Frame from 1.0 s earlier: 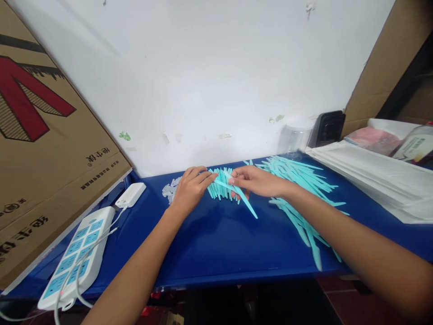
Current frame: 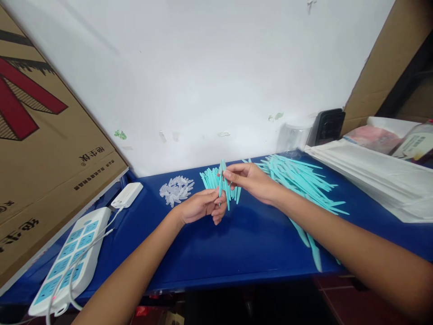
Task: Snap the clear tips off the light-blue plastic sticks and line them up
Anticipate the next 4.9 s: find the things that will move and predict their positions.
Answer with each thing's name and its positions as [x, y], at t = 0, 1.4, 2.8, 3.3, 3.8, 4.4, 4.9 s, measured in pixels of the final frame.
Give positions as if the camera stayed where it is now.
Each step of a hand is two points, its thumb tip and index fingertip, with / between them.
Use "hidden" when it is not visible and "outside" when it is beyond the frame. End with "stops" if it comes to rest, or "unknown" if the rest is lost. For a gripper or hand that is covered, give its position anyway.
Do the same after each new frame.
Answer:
pair of light-blue plastic sticks: [224, 185] [235, 204] [239, 182] [239, 188] stops
left hand: [224, 188]/[218, 204] [218, 181]/[208, 196] [189, 173]/[184, 185] [189, 175]/[183, 186] [188, 178]/[181, 189] [189, 179]/[180, 186] [188, 175]/[181, 181]
right hand: [224, 175]/[222, 179] [221, 201]/[228, 208] [232, 176]/[239, 185] [239, 172]/[239, 174] [247, 171]/[255, 175] [255, 170]/[258, 170] [254, 173]/[259, 175]

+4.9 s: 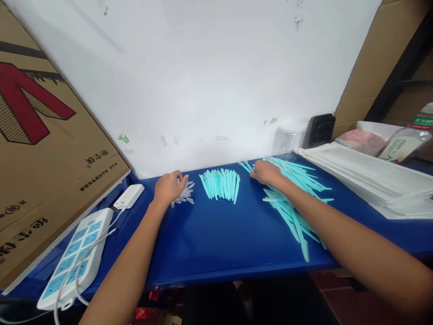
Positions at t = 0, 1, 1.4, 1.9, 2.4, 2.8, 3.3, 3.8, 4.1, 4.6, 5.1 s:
pair of light-blue plastic sticks: [249, 169] [216, 188] [216, 187] [217, 191] [218, 191] [235, 177] [235, 184] [238, 187] stops
left hand: [188, 176]/[182, 182] [210, 177]/[206, 184] [213, 179]/[209, 186] [205, 175]/[205, 178] [199, 172]/[199, 176] [183, 167]/[181, 172] [191, 174]/[189, 178] [191, 177]/[187, 180] [189, 179]/[185, 183] stops
right hand: [250, 175]/[255, 176] [218, 194]/[224, 196] [215, 196]/[222, 196] [216, 202]/[223, 202] [223, 203]/[231, 202] [233, 179]/[239, 182] [227, 187]/[236, 189] [237, 181]/[240, 182] [258, 172]/[263, 170] [258, 178]/[263, 174] [256, 175]/[261, 176]

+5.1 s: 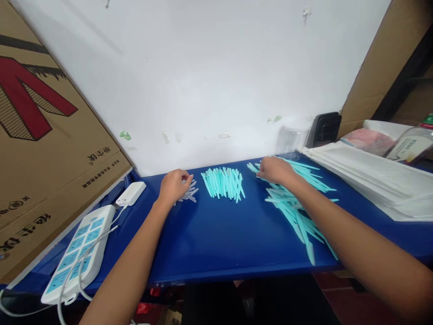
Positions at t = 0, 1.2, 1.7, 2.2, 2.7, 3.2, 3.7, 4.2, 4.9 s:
pair of light-blue plastic sticks: [258, 171] [228, 184] [227, 185] [233, 197] [234, 198] [244, 181] [241, 184] stops
left hand: [193, 176]/[189, 182] [218, 179]/[217, 184] [218, 179]/[216, 184] [219, 182]/[217, 184] [218, 183]/[216, 185] [196, 173]/[193, 175] [199, 178]/[197, 180] [200, 179]/[196, 182] [194, 182]/[191, 184]
right hand: [258, 174]/[264, 175] [226, 179]/[235, 190] [225, 183]/[237, 191] [222, 194]/[231, 201] [222, 196]/[235, 203] [235, 175]/[247, 181] [231, 179]/[241, 182] [245, 170]/[249, 174] [256, 173]/[262, 170]

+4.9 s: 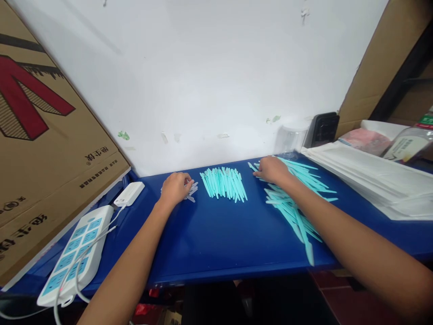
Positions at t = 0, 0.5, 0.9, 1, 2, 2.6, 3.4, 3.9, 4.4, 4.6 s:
pair of light-blue plastic sticks: [258, 170] [259, 170] [259, 170] [259, 170] [225, 176] [224, 172] [226, 182] [221, 185] [226, 182] [225, 183]
left hand: [193, 182]/[190, 184] [194, 179]/[192, 182] [194, 178]/[192, 182] [194, 178]/[192, 181] [212, 178]/[211, 174] [209, 172]/[209, 183] [214, 175]/[213, 188] [217, 179]/[212, 194] [214, 179]/[210, 189] [215, 180]/[210, 188]
right hand: [255, 173]/[261, 170] [256, 173]/[262, 170] [260, 172]/[264, 171] [261, 173]/[264, 171] [231, 179]/[234, 181] [232, 164]/[228, 160] [224, 185]/[222, 183] [224, 187]/[222, 193] [224, 182]/[231, 189] [223, 186]/[230, 190]

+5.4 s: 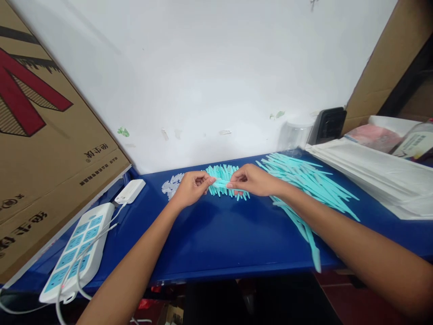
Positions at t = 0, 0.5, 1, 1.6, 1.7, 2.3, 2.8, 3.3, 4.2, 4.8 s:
pair of light-blue plastic sticks: [227, 183] [248, 171] [244, 182] [246, 185] stops
pair of light-blue plastic sticks: hidden hidden hidden hidden hidden [260, 171] [269, 147] [271, 161] [271, 159] [270, 151]
left hand: [218, 180]/[210, 189] [190, 167]/[186, 176] [198, 176]/[191, 184] [194, 182]/[188, 186] [196, 180]/[189, 182] [200, 179]/[199, 179] stops
right hand: [226, 190]/[233, 194] [242, 169]/[252, 177] [239, 176]/[249, 185] [238, 173]/[253, 182] [248, 163]/[257, 173] [260, 172]/[266, 170] [270, 150]/[274, 148] [271, 166]/[274, 163] [268, 161]/[274, 160] [266, 155]/[273, 157]

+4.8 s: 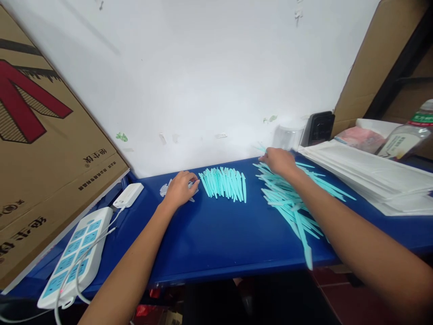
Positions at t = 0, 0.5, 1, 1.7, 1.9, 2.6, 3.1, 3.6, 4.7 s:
pair of light-blue plastic sticks: [265, 153] [264, 138] [258, 152] [265, 144] [262, 150] [265, 161] [266, 150] [240, 166] [231, 185]
left hand: [198, 181]/[198, 183] [198, 181]/[198, 182] [198, 181]/[197, 183] [198, 182]/[197, 184] [198, 181]/[197, 184] [198, 182]/[197, 184] [199, 182]/[198, 184] [205, 177]/[205, 179] [219, 186]/[222, 184]
right hand: [261, 158]/[268, 159] [261, 141]/[265, 140] [252, 154]/[256, 152] [262, 145]/[264, 146] [262, 153]/[263, 153] [267, 167]/[270, 167] [263, 153]/[267, 156] [235, 171]/[240, 172] [224, 191]/[238, 196]

